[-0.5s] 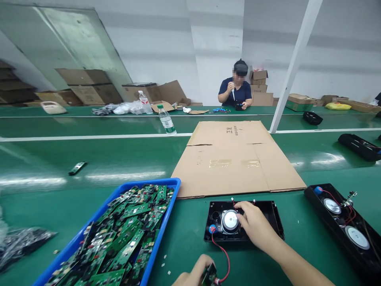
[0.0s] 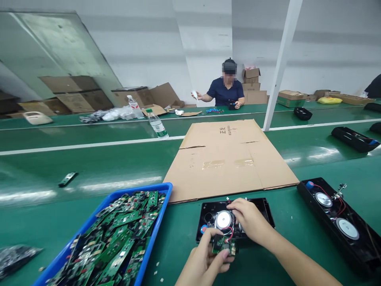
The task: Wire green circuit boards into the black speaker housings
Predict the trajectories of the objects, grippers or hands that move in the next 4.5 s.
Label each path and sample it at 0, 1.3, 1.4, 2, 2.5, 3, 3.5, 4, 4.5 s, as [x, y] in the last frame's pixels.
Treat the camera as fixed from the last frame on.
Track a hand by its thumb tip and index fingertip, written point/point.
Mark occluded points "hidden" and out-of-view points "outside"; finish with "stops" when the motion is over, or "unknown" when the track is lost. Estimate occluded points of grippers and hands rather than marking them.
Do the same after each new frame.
green circuit board: [223, 245] [226, 220] [225, 220] [233, 223] [232, 223] [224, 221] [226, 219] stops
left hand: [231, 238]/[221, 234] [229, 221]/[229, 214] [229, 220]/[229, 214] [227, 229]/[238, 223] [226, 227]/[237, 222] [226, 221]/[230, 215] [226, 221]/[230, 213] [226, 225]/[229, 209] [226, 225]/[230, 207]
right hand: [234, 211]/[225, 213] [239, 225]/[234, 232] [239, 227]/[233, 233] [237, 226]/[235, 233] [238, 225]/[233, 223] [237, 221]/[240, 206] [246, 213]/[243, 210] [239, 219]/[236, 227] [237, 226]/[236, 236]

